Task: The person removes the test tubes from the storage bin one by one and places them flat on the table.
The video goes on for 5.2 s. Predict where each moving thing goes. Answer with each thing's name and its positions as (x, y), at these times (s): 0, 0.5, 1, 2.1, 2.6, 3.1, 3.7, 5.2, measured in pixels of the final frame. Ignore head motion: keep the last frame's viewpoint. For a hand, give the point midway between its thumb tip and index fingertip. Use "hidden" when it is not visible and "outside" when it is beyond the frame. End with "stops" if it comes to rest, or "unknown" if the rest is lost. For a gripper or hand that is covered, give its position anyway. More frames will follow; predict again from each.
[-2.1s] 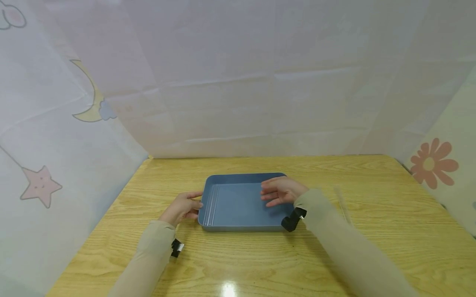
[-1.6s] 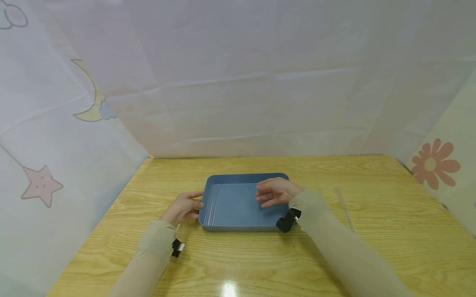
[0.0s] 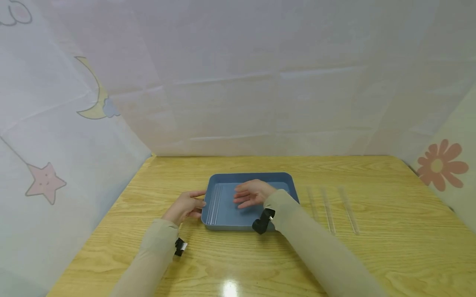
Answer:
clear test tube: (216, 206) (216, 206) (216, 206) (216, 206) (212, 205) (215, 203) (221, 196) (241, 194)
right hand: (241, 189) (233, 190) (229, 194) (218, 201) (213, 202) (218, 199) (225, 195) (245, 186)

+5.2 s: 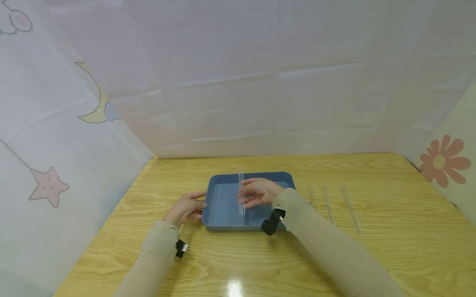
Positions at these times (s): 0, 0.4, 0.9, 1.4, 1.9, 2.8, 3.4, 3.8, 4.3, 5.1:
clear test tube: (242, 194) (246, 194) (255, 193) (263, 191) (267, 190) (284, 191) (290, 191) (295, 190) (299, 191) (307, 190)
right hand: (245, 186) (250, 186) (260, 184) (268, 183) (272, 182) (289, 181) (294, 182) (299, 182) (303, 182) (310, 182)

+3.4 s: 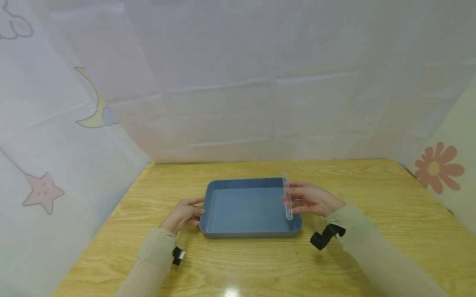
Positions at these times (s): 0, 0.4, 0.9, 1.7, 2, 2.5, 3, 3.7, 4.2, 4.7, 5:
clear test tube: (287, 196) (292, 196) (297, 196) (305, 195) (307, 195) (314, 195) (322, 195) (331, 197) (339, 198) (348, 200) (352, 201)
right hand: (292, 187) (297, 187) (300, 188) (307, 187) (310, 187) (318, 186) (327, 186) (334, 187) (340, 189) (349, 190) (354, 192)

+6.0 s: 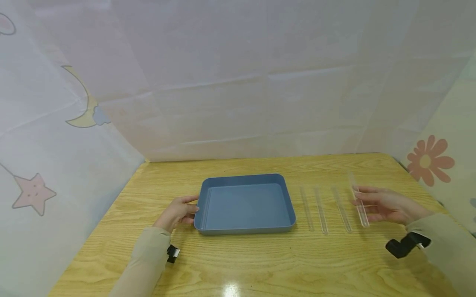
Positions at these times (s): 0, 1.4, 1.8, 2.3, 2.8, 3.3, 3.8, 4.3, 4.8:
clear test tube: (358, 200) (367, 210) stops
right hand: (362, 191) (367, 204) (366, 206) (368, 207) (373, 201) (364, 191) (345, 186) (329, 183) (317, 182)

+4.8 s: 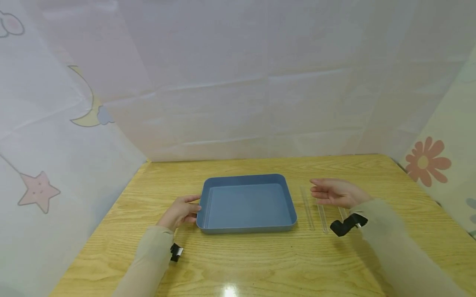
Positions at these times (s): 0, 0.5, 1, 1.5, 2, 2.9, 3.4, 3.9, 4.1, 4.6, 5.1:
right hand: (317, 182) (307, 182) (296, 183) (289, 183) (278, 184) (263, 184) (253, 186) (247, 188) (244, 188) (237, 189) (229, 189)

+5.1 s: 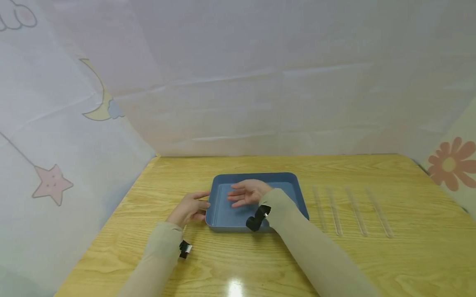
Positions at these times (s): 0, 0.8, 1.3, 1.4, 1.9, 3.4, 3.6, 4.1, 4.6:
clear test tube: (216, 206) (216, 206) (216, 206) (216, 205) (215, 204) (239, 195) (242, 194) (249, 194) (256, 194)
right hand: (237, 187) (231, 192) (225, 195) (224, 196) (219, 198) (242, 185) (245, 184) (253, 183) (260, 184)

